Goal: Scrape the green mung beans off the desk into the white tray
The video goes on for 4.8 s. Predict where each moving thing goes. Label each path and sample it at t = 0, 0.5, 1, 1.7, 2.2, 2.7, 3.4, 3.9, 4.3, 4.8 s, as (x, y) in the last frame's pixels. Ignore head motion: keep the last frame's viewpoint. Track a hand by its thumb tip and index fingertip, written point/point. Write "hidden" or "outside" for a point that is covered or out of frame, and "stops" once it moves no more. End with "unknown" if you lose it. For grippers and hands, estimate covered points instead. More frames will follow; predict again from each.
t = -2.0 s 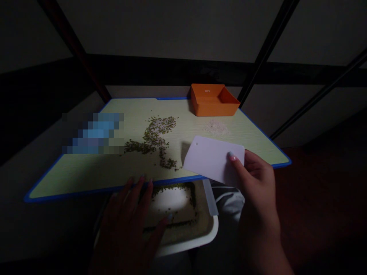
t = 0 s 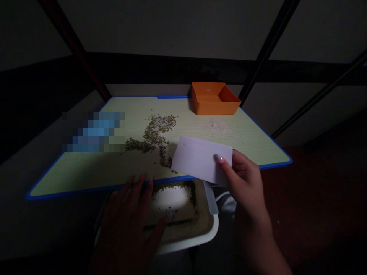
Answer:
white plastic scraper card: (202, 160) (205, 162) (205, 162) (203, 162) (199, 162) (198, 164) (218, 156) (169, 203) (167, 205) (184, 192)
right hand: (217, 157)/(213, 163) (219, 157)/(215, 161) (219, 157)/(215, 163) (218, 158)/(215, 165) (214, 158)/(211, 165) (213, 160)/(207, 163) (234, 154)/(229, 149) (199, 215)/(181, 206) (188, 220)/(172, 211) (209, 209)/(190, 194)

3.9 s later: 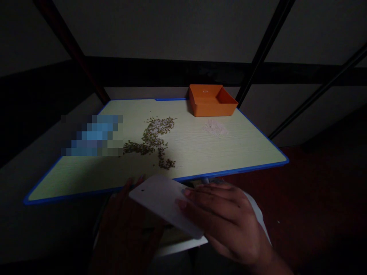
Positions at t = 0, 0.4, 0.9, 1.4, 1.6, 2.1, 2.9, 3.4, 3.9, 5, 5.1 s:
white plastic scraper card: (168, 204) (166, 207) (183, 193) (189, 190) (192, 185) (201, 170) (218, 143) (233, 136) (208, 147) (213, 154) (212, 155)
right hand: (198, 216)/(180, 207) (187, 221)/(171, 212) (208, 209)/(189, 195) (216, 209)/(196, 192) (215, 204)/(197, 188) (222, 189)/(206, 173) (235, 155)/(221, 144) (244, 151)/(235, 142) (226, 159)/(215, 155) (232, 159)/(227, 150) (231, 159)/(228, 151)

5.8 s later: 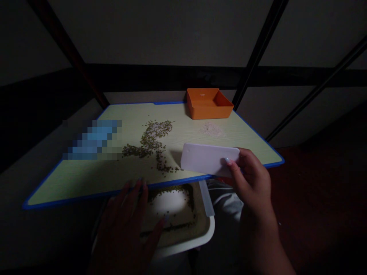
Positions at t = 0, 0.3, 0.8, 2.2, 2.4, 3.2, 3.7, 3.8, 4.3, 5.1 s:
white plastic scraper card: (210, 160) (211, 162) (209, 162) (203, 158) (206, 159) (208, 161) (206, 160) (207, 161) (206, 159) (193, 156)
right hand: (227, 161)/(225, 157) (229, 163)/(227, 159) (227, 164)/(226, 160) (219, 161)/(217, 158) (222, 162)/(220, 158) (225, 164)/(223, 161) (223, 164)/(221, 160) (222, 164)/(220, 161) (221, 161)/(220, 158) (210, 161)/(207, 161)

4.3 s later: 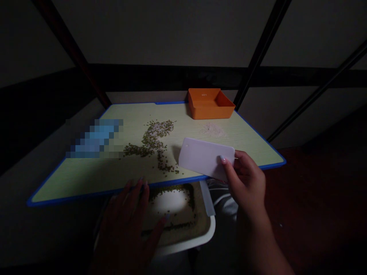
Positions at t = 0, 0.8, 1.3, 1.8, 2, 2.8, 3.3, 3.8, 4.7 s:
white plastic scraper card: (206, 159) (194, 156) (203, 158) (206, 160) (207, 161) (210, 162) (209, 165) (206, 168) (207, 171)
right hand: (222, 161)/(220, 158) (210, 161)/(208, 161) (220, 162)/(218, 160) (223, 162)/(221, 162) (223, 161)/(222, 163) (225, 162)/(222, 147) (224, 164)/(221, 150) (221, 166)/(217, 152) (221, 169)/(218, 152)

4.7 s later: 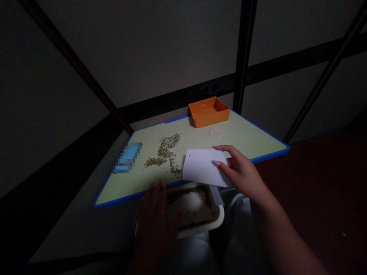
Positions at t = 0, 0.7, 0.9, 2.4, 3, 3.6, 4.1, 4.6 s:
white plastic scraper card: (206, 167) (207, 163) (206, 163) (202, 170) (203, 174) (204, 174) (208, 169) (206, 170)
green mung beans: (166, 155) (166, 155) (166, 155) (162, 155) stops
left hand: (176, 207)/(165, 186) (177, 207)/(165, 185) (177, 207)/(165, 185) (178, 211)/(165, 188) (179, 214)/(168, 191) (182, 219)/(166, 191) stops
right hand: (216, 162)/(214, 150) (217, 160)/(216, 149) (216, 160)/(216, 149) (212, 168)/(213, 155) (217, 175)/(218, 160) (215, 175)/(218, 163) (218, 168)/(224, 157) (216, 170)/(221, 159)

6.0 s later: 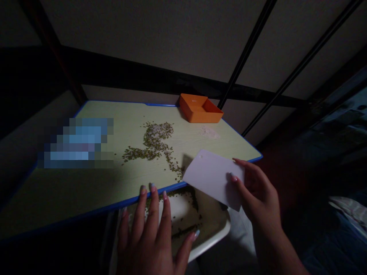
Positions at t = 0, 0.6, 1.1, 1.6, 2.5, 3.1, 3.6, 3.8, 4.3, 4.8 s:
white plastic scraper card: (214, 177) (211, 174) (210, 174) (207, 173) (192, 160) (186, 162) (188, 165) (189, 168) (200, 166) (193, 161)
left hand: (182, 233)/(168, 201) (182, 232)/(167, 199) (181, 232)/(168, 199) (183, 233)/(168, 199) (181, 236)/(163, 196) (172, 234)/(157, 195) unknown
right hand: (231, 176)/(233, 164) (228, 175)/(231, 163) (227, 175)/(229, 163) (224, 173)/(227, 162) (208, 158)/(208, 147) (203, 156)/(200, 145) (204, 157)/(201, 146) (204, 159)/(201, 148) (218, 167)/(221, 153) (209, 161)/(212, 152)

